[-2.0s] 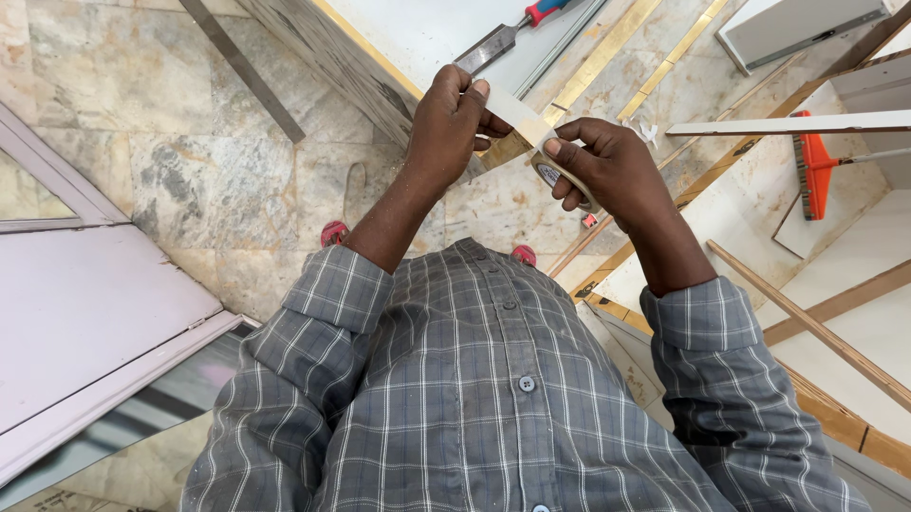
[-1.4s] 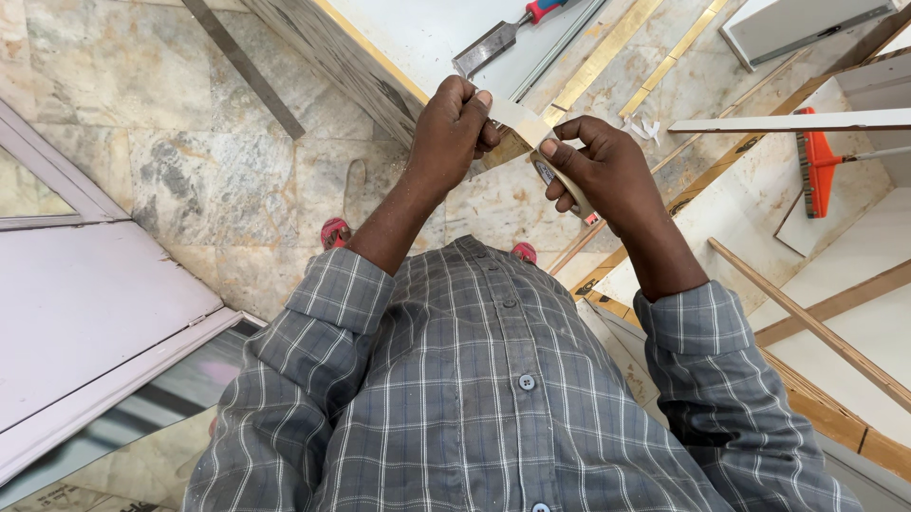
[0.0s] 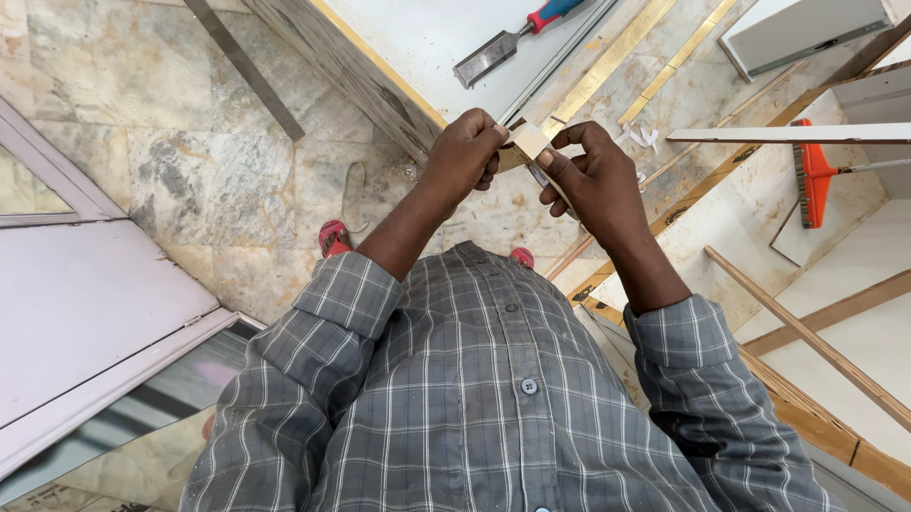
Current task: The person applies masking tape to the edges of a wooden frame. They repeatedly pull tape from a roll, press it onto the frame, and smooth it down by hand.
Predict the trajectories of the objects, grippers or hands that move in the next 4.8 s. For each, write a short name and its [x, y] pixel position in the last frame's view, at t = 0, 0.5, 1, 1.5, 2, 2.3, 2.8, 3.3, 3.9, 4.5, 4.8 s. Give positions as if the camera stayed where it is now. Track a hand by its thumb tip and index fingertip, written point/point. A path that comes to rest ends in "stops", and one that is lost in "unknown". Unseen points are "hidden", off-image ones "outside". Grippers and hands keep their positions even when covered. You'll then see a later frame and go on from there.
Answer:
left hand: [503, 129]/[495, 144] [507, 129]/[497, 143] [506, 131]/[499, 144] [504, 130]/[502, 146] [485, 142]/[491, 121] [526, 173]/[515, 130] [521, 149]/[508, 121] stops

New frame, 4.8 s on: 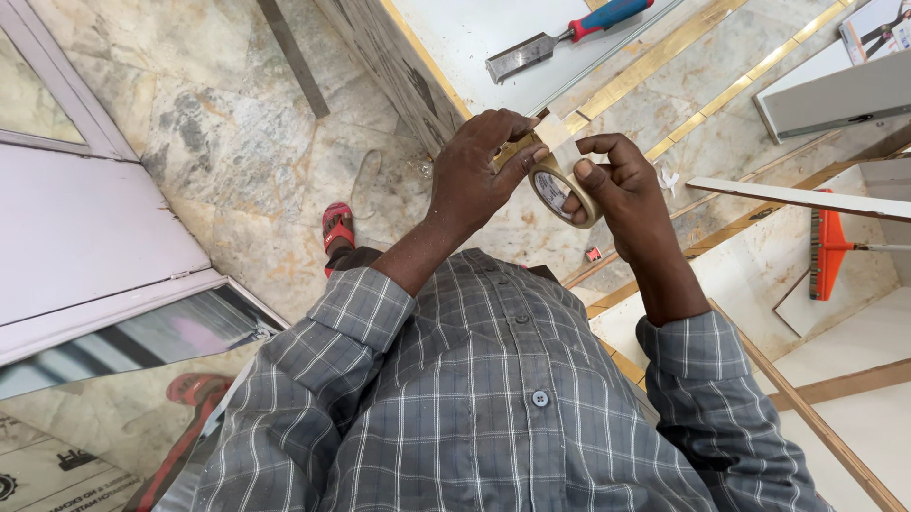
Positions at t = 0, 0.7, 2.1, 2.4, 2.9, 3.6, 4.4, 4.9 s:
roll of masking tape: [564, 192] [569, 202] [581, 214] [578, 212] [571, 206] [561, 196] stops
left hand: [545, 150]/[529, 131] [546, 155]/[528, 133] [542, 156]/[525, 135] [540, 154]/[525, 134] [539, 154]/[522, 131] [534, 148]/[524, 133] [533, 140]/[527, 140] [525, 132]/[534, 121]
right hand: [577, 159]/[573, 148] [569, 160]/[566, 159] [579, 170]/[573, 171] [574, 170]/[569, 170] [569, 166]/[563, 169] [557, 158]/[554, 159] stops

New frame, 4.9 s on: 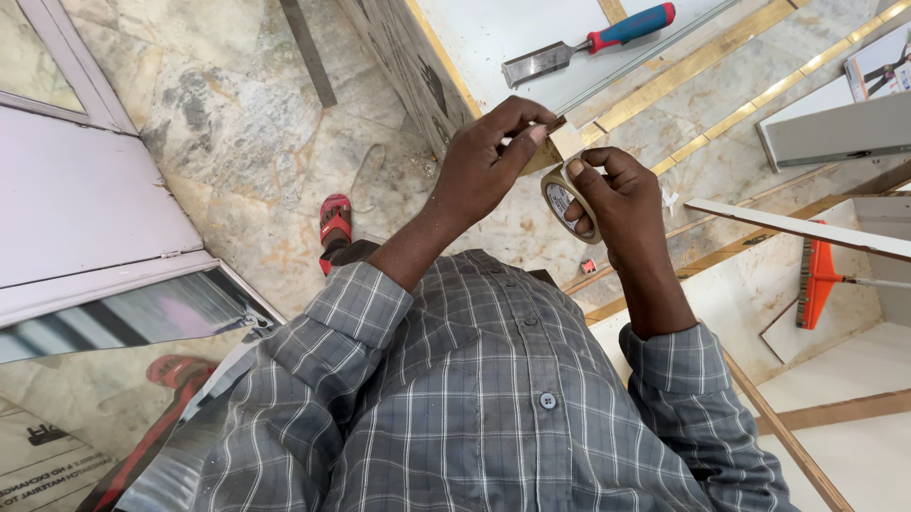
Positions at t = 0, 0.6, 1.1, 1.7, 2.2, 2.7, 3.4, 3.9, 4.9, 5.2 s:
roll of masking tape: [572, 202] [573, 198] [573, 199] [573, 198] [572, 200] [568, 199] [567, 203] [574, 205] [560, 215] [546, 232]
left hand: [538, 135]/[548, 125] [553, 139]/[568, 117] [555, 143]/[565, 122] [555, 141]/[564, 121] [555, 137]/[566, 119] [556, 137]/[566, 121] [577, 178]/[562, 127] [586, 154]/[575, 115] [594, 148]/[558, 123] [593, 147]/[559, 121]
right hand: [574, 164]/[569, 165] [574, 159]/[568, 161] [573, 160]/[570, 159] [572, 161]/[569, 160] [572, 160]/[568, 160] [571, 158]/[576, 156] [572, 158]/[577, 156] [580, 156]/[576, 157] [587, 162]/[575, 165] [570, 193]/[552, 204]

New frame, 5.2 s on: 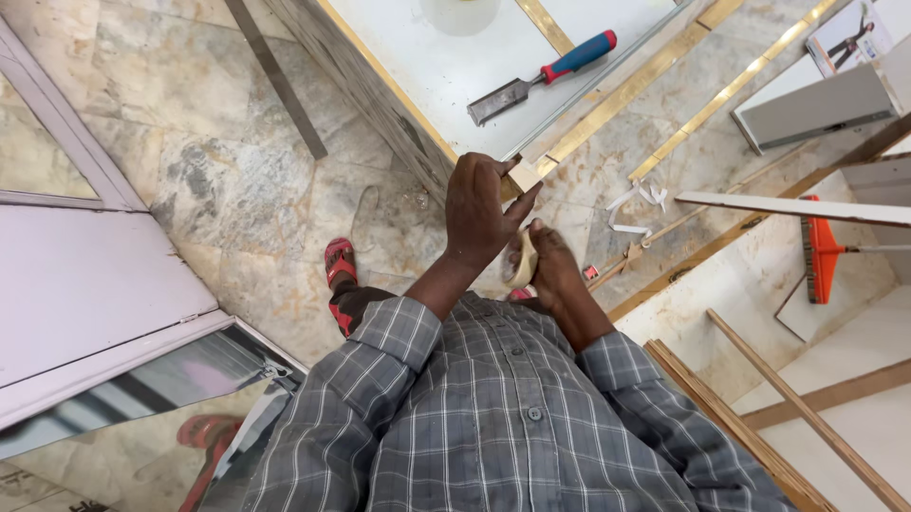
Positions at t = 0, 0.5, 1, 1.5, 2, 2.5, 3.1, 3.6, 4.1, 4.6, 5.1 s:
roll of masking tape: [522, 257] [528, 225] [531, 228] [530, 233] [567, 217] [567, 213] [607, 222] [638, 205] [652, 181] [647, 176] [634, 186]
left hand: [538, 189]/[504, 173] [507, 215]/[509, 187] [526, 183]/[523, 192] [521, 208]/[532, 189] [540, 198]/[519, 193] [542, 195]/[522, 192] [509, 173]/[504, 161] [545, 150]/[529, 120] [576, 158]/[558, 118] [534, 191]/[524, 157] [543, 197]/[518, 151]
right hand: [537, 221]/[524, 232] [543, 192]/[552, 184] [563, 200]/[552, 193] [554, 205]/[558, 198] [561, 202]/[583, 188] [558, 197]/[583, 186] [614, 216]/[626, 200] [636, 198]/[643, 180] [658, 171]/[667, 154] [647, 182]/[654, 156] [634, 191]/[639, 166]

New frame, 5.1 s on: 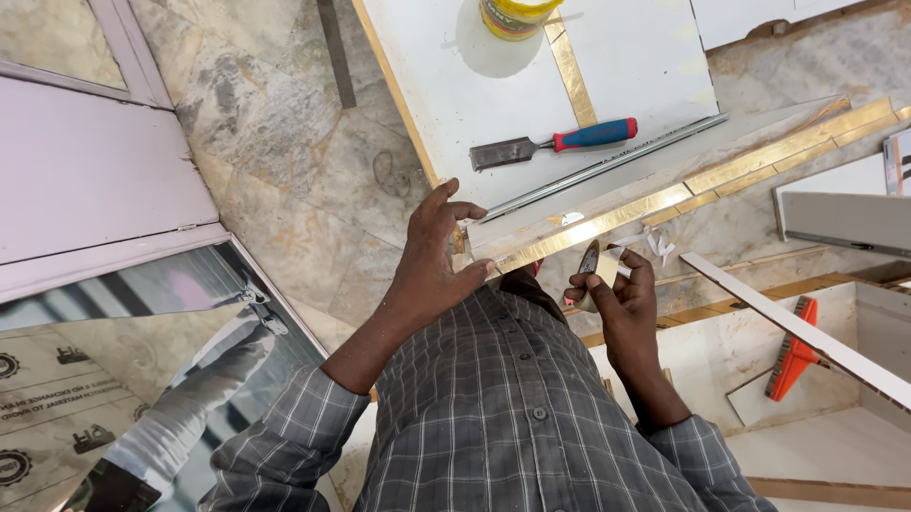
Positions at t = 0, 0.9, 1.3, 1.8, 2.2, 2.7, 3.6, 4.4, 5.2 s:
roll of masking tape: [596, 273] [605, 274] [608, 279] [752, 230] [873, 111] [855, 49] [842, 45] [841, 49] [872, 94]
left hand: [490, 268]/[478, 213] [448, 211]/[450, 234] [501, 221]/[507, 208] [610, 233]/[623, 183] [768, 121]/[789, 70] [799, 67]/[806, 46] [803, 53]/[808, 43] [821, 58]/[820, 27] [875, 68]/[862, 64]
right hand: [594, 279]/[609, 253] [603, 278]/[620, 255] [605, 282]/[626, 260] [742, 227]/[782, 210] [857, 109]/[890, 90] [840, 58]/[861, 28] [831, 55]/[840, 28] [837, 47]/[840, 29] [884, 98]/[908, 51]

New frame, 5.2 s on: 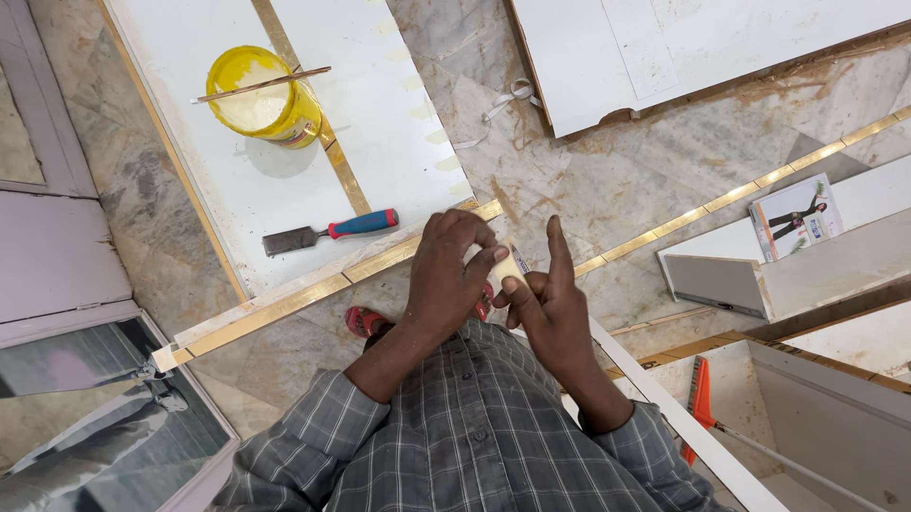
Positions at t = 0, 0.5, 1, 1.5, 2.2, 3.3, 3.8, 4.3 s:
roll of masking tape: [507, 272] [502, 276] [500, 268] [499, 269] [489, 254] [488, 244] stops
left hand: [503, 250]/[490, 247] [481, 179]/[463, 174] [473, 174]/[457, 171] [476, 175]/[458, 174] [482, 194]/[465, 193] [478, 207]/[466, 200] [490, 182]/[482, 169] [487, 220]/[485, 174]
right hand: [509, 280]/[554, 225] [506, 248]/[497, 246] [503, 244]/[496, 240] [501, 244]/[496, 242] [492, 228]/[493, 228] [487, 219]/[493, 221] stops

